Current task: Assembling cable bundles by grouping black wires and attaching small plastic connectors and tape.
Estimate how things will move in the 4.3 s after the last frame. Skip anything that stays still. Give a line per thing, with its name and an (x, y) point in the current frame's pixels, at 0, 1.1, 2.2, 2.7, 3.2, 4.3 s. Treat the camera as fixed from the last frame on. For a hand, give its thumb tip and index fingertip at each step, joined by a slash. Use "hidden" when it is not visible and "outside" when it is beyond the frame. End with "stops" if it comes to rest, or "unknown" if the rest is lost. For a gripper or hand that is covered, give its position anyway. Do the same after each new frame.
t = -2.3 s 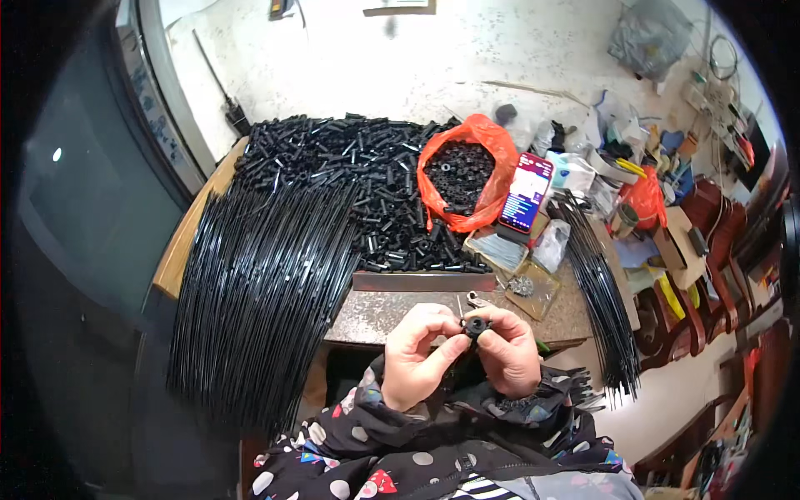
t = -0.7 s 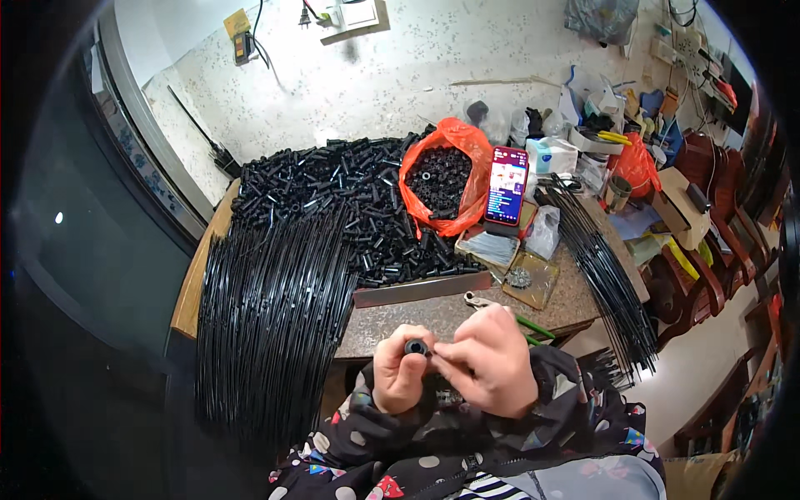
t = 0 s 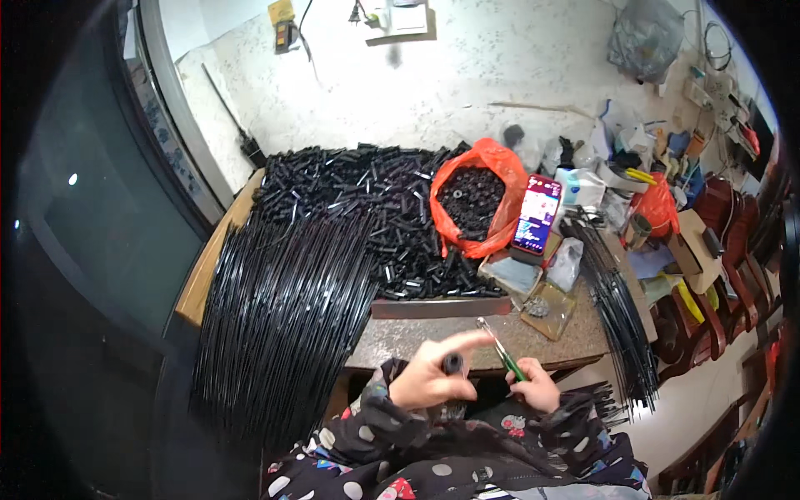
black rib bundle with round plastic hub: (451, 364) (390, 346) (418, 346) (429, 352) (399, 364) (434, 369)
green-handled pliers: (502, 352) (470, 359) (496, 362) (478, 394) (533, 307) (524, 288)
left hand: (491, 394)/(498, 351) (425, 355)/(427, 326) (484, 376)/(457, 347) (479, 365)/(467, 346) (454, 383)/(436, 345) (479, 386)/(471, 363)
right hand: (516, 400)/(514, 384) (530, 385)/(528, 353) (545, 371)/(541, 350) (505, 440)/(483, 427) (541, 346)/(544, 335) (547, 326)/(550, 313)

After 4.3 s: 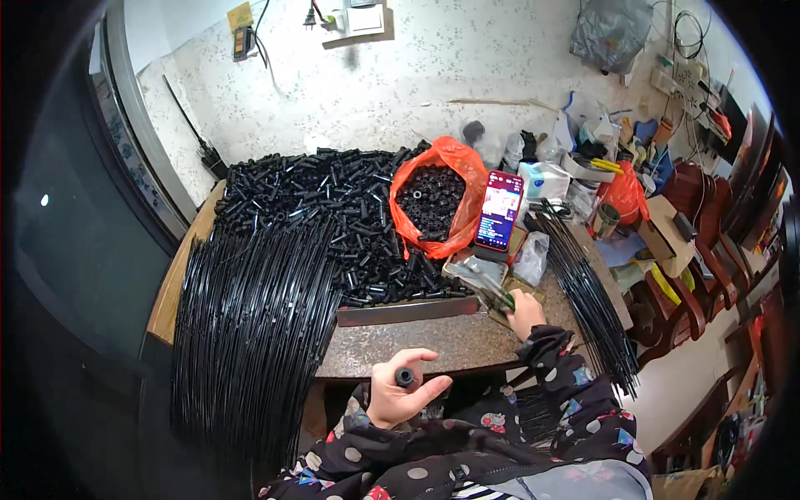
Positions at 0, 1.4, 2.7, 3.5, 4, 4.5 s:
black rib bundle with round plastic hub: (405, 376) (471, 399) (458, 377) (394, 371) (379, 369) (362, 374)
green-handled pliers: (491, 286) (567, 331) (530, 331) (463, 393) (458, 388) (463, 338)
left hand: (452, 389)/(441, 368) (513, 408)/(483, 347) (504, 395)/(492, 332) (444, 374)/(433, 364) (444, 376)/(429, 355) (402, 374)/(401, 345)
right hand: (517, 323)/(520, 309) (501, 352)/(521, 344) (483, 379)/(500, 354) (505, 430)/(477, 407) (481, 426)/(462, 393) (486, 374)/(497, 357)

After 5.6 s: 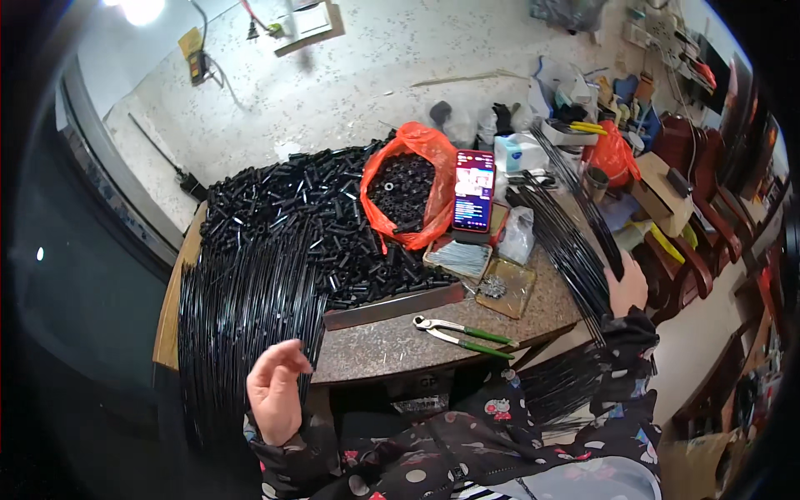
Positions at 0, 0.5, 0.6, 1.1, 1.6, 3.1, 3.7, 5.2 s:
green-handled pliers: (462, 335) (462, 335) (462, 335) (462, 335) (462, 335) (458, 345) (474, 322) (481, 331)
bunch of thin black ribs: hidden hidden hidden hidden hidden (154, 254) (313, 273) (377, 269)
left hand: (293, 379)/(301, 358) (286, 361)/(286, 358) (231, 368)/(233, 372) (216, 382)/(205, 380) (224, 387)/(210, 381) (174, 290)/(173, 291) (341, 271)/(336, 272) (401, 318)/(416, 322)
right hand: (616, 281)/(629, 254) (656, 292)/(655, 265) (698, 348)/(697, 337) outside outside (476, 380)/(462, 368) (482, 369)/(466, 354) (441, 375)/(437, 378)

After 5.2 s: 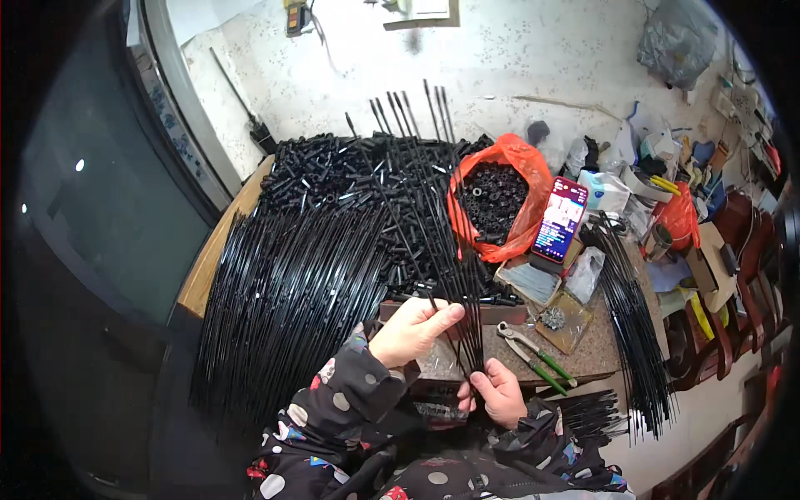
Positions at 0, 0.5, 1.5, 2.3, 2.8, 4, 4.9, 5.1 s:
bunch of thin black ribs: (450, 269) (471, 246) (483, 365) (471, 360) (469, 341) (463, 362) (457, 355) (460, 345)
single thin black rib: (402, 231) (309, 197) hidden hidden hidden hidden hidden hidden
left hand: (468, 323)/(477, 330) (319, 217)/(323, 246) (486, 418)/(502, 412) (478, 400)/(481, 348) (482, 391)/(489, 380) (475, 396)/(469, 344) (471, 409)/(498, 394) (479, 409)/(502, 392)
right hand: (483, 388)/(477, 389) (487, 373)/(481, 373) (511, 304)/(470, 331) (512, 353)/(486, 355) (484, 322)/(470, 309) (568, 337)/(493, 385) (469, 420)/(458, 397) (496, 423)/(471, 399)

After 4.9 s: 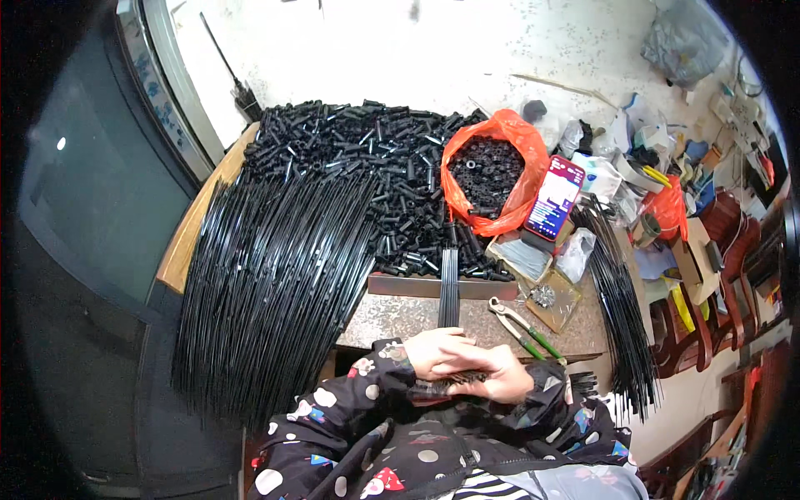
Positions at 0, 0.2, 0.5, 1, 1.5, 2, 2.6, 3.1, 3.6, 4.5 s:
bunch of thin black ribs: (449, 327) (452, 318) (454, 337) (457, 321) (454, 311) (453, 304) (452, 313) (453, 314) (457, 318) (446, 341)
short silver tie wire: hidden hidden hidden hidden hidden (514, 252) (490, 313) (491, 315) (488, 328) hidden
left hand: (460, 384)/(487, 370) (468, 384)/(492, 367) (460, 381)/(490, 377) (477, 380)/(495, 354) (470, 375)/(486, 360) (464, 364)/(481, 350) (486, 334)/(494, 321) (491, 337)/(499, 324) (502, 356)/(510, 336) (450, 394)/(459, 351)
right hand: (462, 395)/(451, 371) (489, 398)/(465, 374) (473, 286)/(460, 297) (472, 361)/(469, 346) (472, 362)/(449, 336) (516, 280)/(521, 279) (522, 351)/(508, 321) (526, 348)/(514, 331) (525, 353)/(509, 333) (535, 265)/(539, 263)

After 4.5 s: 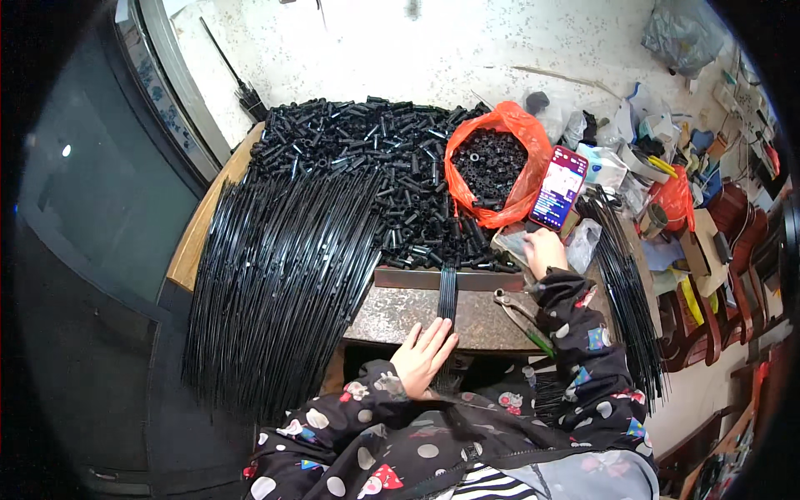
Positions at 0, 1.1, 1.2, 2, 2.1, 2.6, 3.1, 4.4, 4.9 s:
bunch of thin black ribs: (446, 337) (444, 359) (444, 358) (442, 361) (442, 361) (443, 361) hidden (445, 361) (446, 367)
short silver tie wire: hidden (455, 464) (463, 465) (438, 475) (438, 477) (441, 478) hidden (453, 471) (453, 478)
short silver tie wire: (525, 236) (436, 311) (436, 310) (461, 285) (462, 286) (456, 284) (473, 282) hidden (464, 286)
left hand: (452, 390)/(460, 347) (456, 408)/(460, 359) (457, 411)/(461, 358) stops
right hand: (532, 258)/(536, 256) (465, 323)/(458, 314) (465, 321)/(458, 313) (489, 303)/(483, 296) (489, 303)/(483, 296) (482, 302)/(473, 294) (504, 301)/(492, 294) (530, 271)/(531, 268) (494, 302)/(484, 295)

